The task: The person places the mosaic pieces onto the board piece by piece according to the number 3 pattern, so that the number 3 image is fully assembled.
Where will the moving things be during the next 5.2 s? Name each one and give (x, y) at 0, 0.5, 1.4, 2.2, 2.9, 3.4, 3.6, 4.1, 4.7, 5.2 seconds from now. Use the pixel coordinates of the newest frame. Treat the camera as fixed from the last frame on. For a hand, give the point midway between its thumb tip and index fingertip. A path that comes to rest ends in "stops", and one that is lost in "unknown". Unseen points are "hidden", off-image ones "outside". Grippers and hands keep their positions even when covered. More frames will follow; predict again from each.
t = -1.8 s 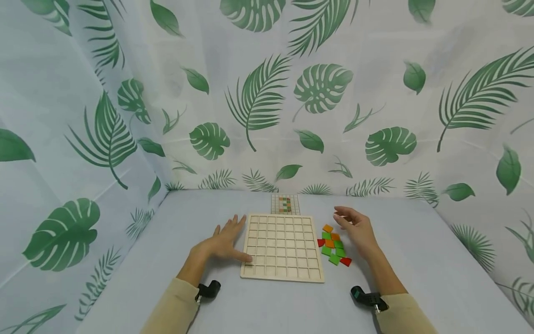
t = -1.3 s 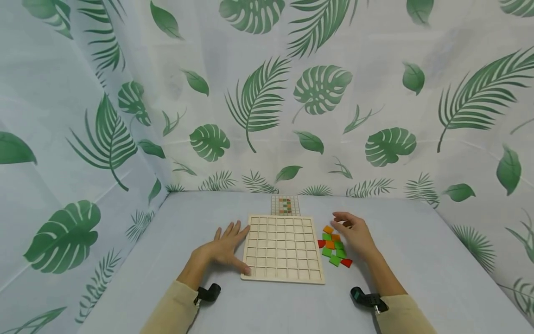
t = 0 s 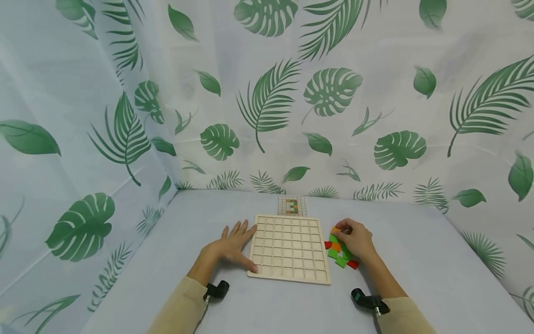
orange square mosaic tile: (335, 230) (337, 223) (316, 207) (289, 215) (286, 219) (279, 223) (278, 224) stops
right hand: (343, 230) (345, 222) (325, 204) (298, 213) (294, 217) (287, 221) (286, 222) (284, 224) stops

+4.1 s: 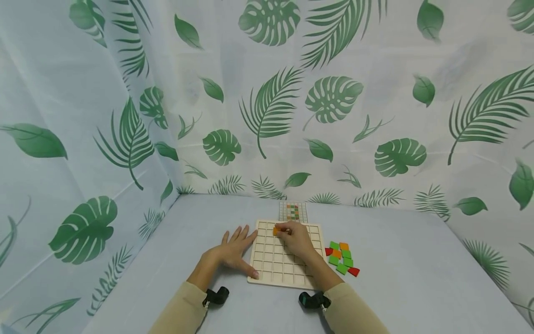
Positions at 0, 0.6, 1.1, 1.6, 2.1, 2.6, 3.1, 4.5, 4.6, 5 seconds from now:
right hand: (285, 229) (287, 231) (287, 232) (289, 229) (320, 210) (331, 210) (336, 215) (338, 243) stops

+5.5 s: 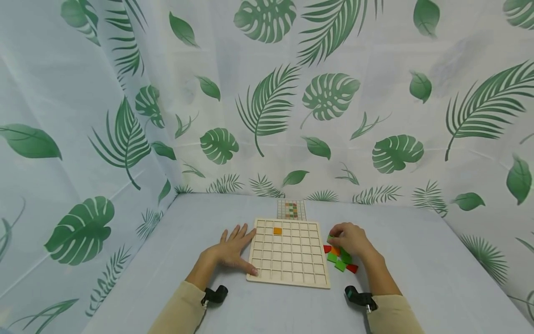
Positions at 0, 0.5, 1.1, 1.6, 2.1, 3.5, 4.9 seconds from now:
green square mosaic tile: (331, 238) (330, 236) (329, 234) (327, 231) (325, 219) (302, 218) (288, 230)
right hand: (337, 239) (336, 236) (335, 235) (333, 230) (331, 218) (312, 216) (296, 228)

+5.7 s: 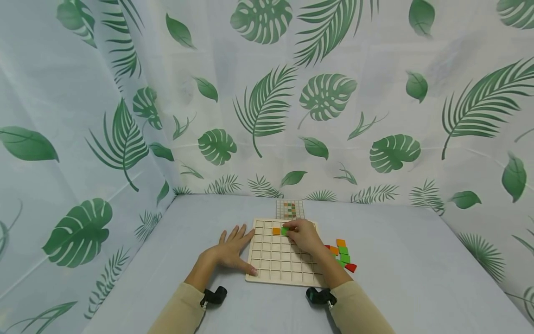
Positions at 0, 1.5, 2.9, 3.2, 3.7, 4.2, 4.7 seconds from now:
right hand: (293, 229) (292, 232) (327, 218) (329, 221) (328, 227) (330, 237) (331, 244)

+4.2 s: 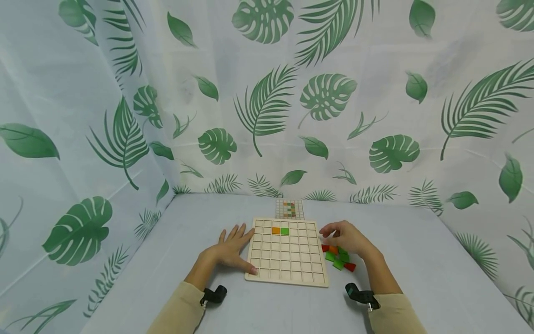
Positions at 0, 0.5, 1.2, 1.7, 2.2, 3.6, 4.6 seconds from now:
red cut-corner mosaic tile: (325, 248) (325, 247) (325, 243) (324, 242) (328, 228) (317, 214) (305, 214)
right hand: (330, 236) (331, 244) (332, 243) (331, 242) (333, 232) (324, 212) (314, 213)

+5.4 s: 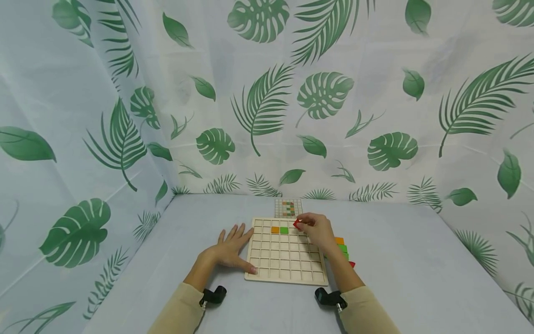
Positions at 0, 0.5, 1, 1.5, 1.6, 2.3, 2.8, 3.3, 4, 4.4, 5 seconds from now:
right hand: (305, 220) (303, 223) (301, 225) (301, 226) (300, 226) (299, 229) (299, 230) (301, 227) (321, 213) (330, 213) (335, 217)

